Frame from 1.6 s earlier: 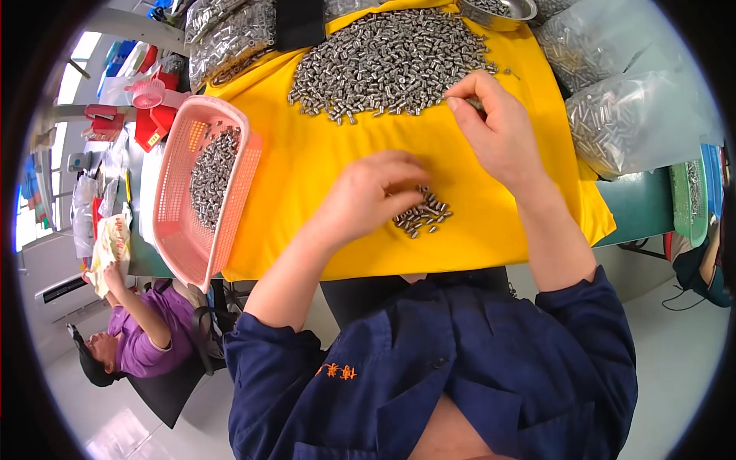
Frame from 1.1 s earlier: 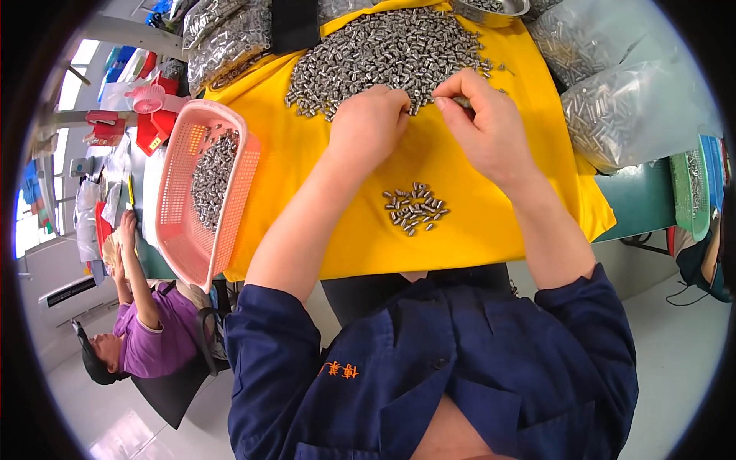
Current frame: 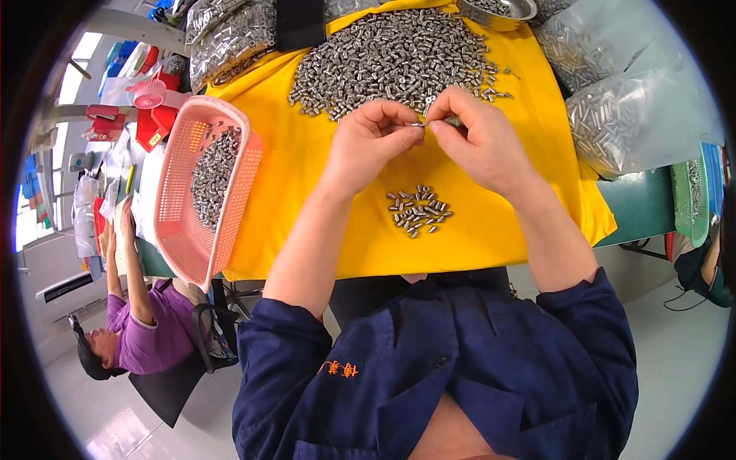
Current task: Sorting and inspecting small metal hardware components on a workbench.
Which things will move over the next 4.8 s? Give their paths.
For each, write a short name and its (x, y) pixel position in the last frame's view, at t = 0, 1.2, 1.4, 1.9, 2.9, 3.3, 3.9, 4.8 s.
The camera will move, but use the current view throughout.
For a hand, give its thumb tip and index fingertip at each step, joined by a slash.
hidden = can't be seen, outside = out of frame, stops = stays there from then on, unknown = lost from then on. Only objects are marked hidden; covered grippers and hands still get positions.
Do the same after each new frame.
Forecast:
thin metal gauge tool with greenish handle: (449, 122) (450, 119) (450, 119) (444, 128) (449, 120) (446, 122) (441, 124) (464, 119)
left hand: (416, 130)/(414, 119) (396, 116)/(400, 103) (402, 122)/(408, 111) (413, 128)/(416, 117) (403, 122)/(406, 109) (405, 128)/(410, 114) (411, 126)/(414, 115) outside

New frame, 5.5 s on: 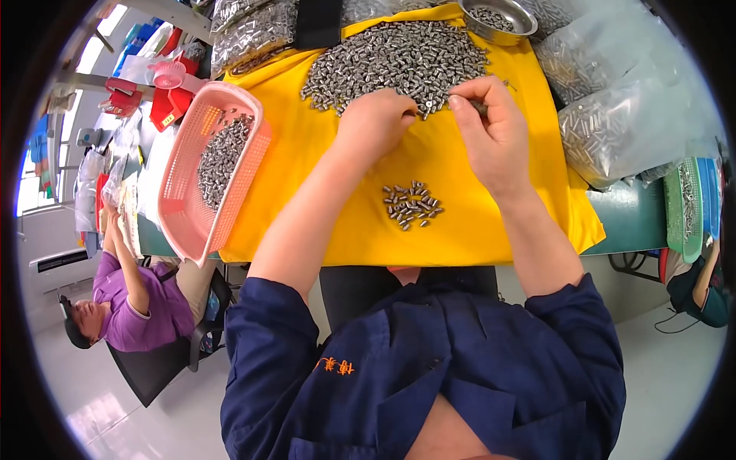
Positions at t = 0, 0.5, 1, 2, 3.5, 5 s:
thin metal gauge tool with greenish handle: (475, 105) (468, 111) (446, 120) (404, 123) hidden (407, 116)
white pump bottle with blue label: hidden hidden hidden outside (189, 40) (215, 336)
small silver metal cylinder: (414, 114) (425, 117) (416, 120) (383, 125) hidden (388, 116)
left hand: (409, 116)/(410, 109) (413, 125)/(413, 121) (413, 124)/(416, 113) (379, 129)/(375, 123) (359, 146)/(357, 142) (383, 117)/(383, 106)
right hand: (454, 102)/(456, 98) (450, 111)/(450, 108) (432, 120)/(431, 116) unknown

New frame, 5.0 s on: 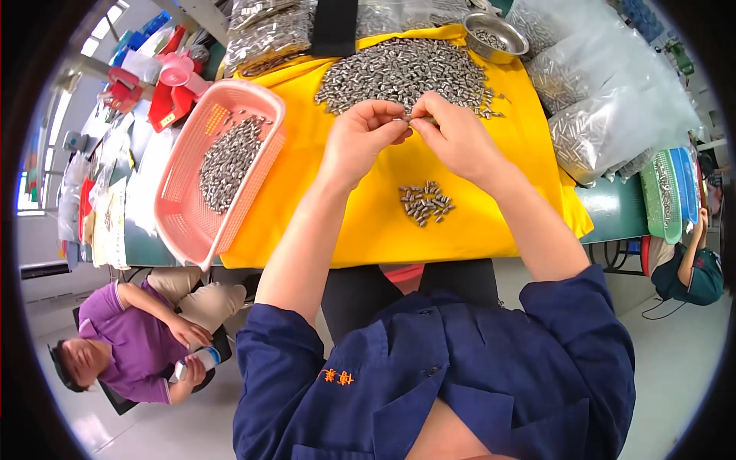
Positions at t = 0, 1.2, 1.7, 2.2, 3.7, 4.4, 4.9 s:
thin metal gauge tool with greenish handle: (425, 121) (435, 136) (444, 133) (434, 136) (443, 134) (447, 128) (469, 106)
small silver metal cylinder: (406, 121) (418, 139) (418, 140) (419, 140) (418, 136) hidden hidden
left hand: (402, 122)/(400, 112) (412, 141)/(415, 134) unknown
right hand: (416, 124)/(422, 117) (431, 138)/(438, 137) (434, 133)/(436, 132) (430, 138)/(436, 137) (433, 135)/(436, 133) (434, 128)/(438, 129) (456, 105)/(458, 105)

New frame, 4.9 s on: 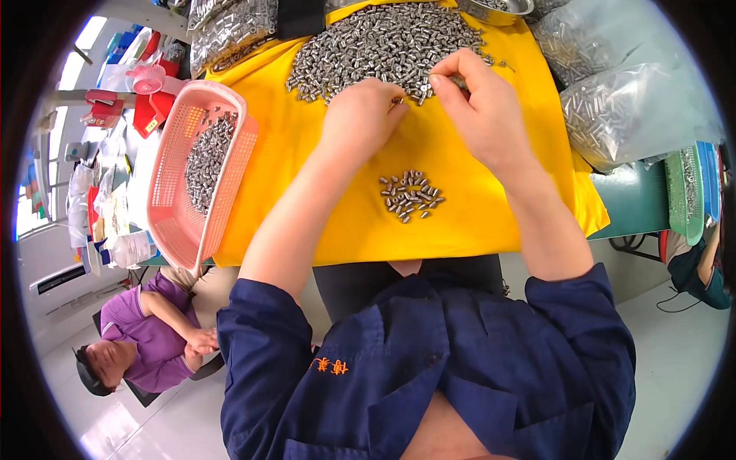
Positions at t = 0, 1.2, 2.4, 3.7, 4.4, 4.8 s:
thin metal gauge tool with greenish handle: (455, 80) (424, 110) (424, 108) (434, 102) (444, 92) (431, 100)
small silver metal cylinder: (397, 100) (404, 113) (406, 106) (403, 105) (386, 96) (393, 98)
left hand: (402, 106)/(402, 96) (404, 117)/(404, 109) (396, 108)/(400, 99) (397, 109)/(397, 99) (382, 105)/(385, 95) (383, 100)/(389, 91)
right hand: (438, 80)/(442, 79) (419, 110)/(424, 109) (420, 106)/(424, 103) (420, 104)/(424, 102) (427, 92)/(429, 93) (418, 102)/(419, 101)

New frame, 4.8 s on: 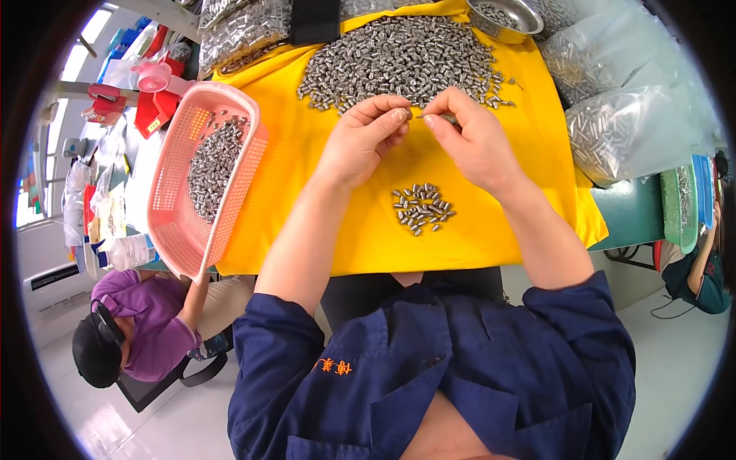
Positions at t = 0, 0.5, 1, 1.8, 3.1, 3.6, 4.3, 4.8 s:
thin metal gauge tool with greenish handle: (445, 116) (436, 121) (491, 83) (481, 89) (455, 107) (451, 115) (465, 109) (503, 80)
small silver metal cylinder: (406, 113) (420, 119) hidden hidden hidden hidden hidden hidden
left hand: (396, 114)/(403, 105) (410, 121)/(413, 112) (418, 161)/(427, 148) (414, 125)/(414, 119) (403, 112)/(410, 101) (408, 115)/(412, 107) (409, 135)/(410, 129) (434, 117)/(427, 115)
right hand: (432, 118)/(433, 116) (433, 120)/(437, 120) (469, 80)/(469, 81) (463, 88)/(465, 88) (441, 109)/(444, 107) (439, 115)/(439, 113) (453, 108)/(455, 107) (476, 79)/(479, 78)

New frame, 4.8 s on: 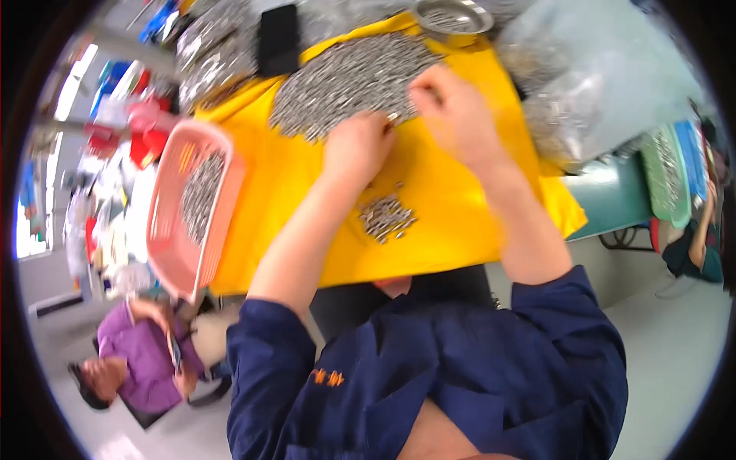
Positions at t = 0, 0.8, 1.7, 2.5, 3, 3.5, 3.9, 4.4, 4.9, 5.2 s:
thin metal gauge tool with greenish handle: (430, 92) hidden (395, 133) (399, 130) (395, 130) (392, 135) (421, 103) (417, 104) (397, 128) (389, 135)
small silver metal cylinder: hidden hidden (373, 140) (357, 136) (369, 133) (373, 137) hidden hidden hidden hidden
left hand: (383, 139)/(377, 138) (346, 146)/(349, 137) (360, 141)/(366, 131) (354, 139)/(357, 128) (356, 135)/(361, 127) (364, 139)/(366, 132) (384, 209)/(392, 199) (368, 139)/(366, 135) stops
right hand: (404, 97)/(409, 96) (374, 126)/(377, 124) (381, 137)/(384, 136) (387, 134)/(390, 131) (379, 134)/(383, 131) (380, 137)/(383, 134) (398, 105)/(400, 101) (400, 106)/(401, 103) (387, 132)/(389, 129) (382, 139)/(385, 136)

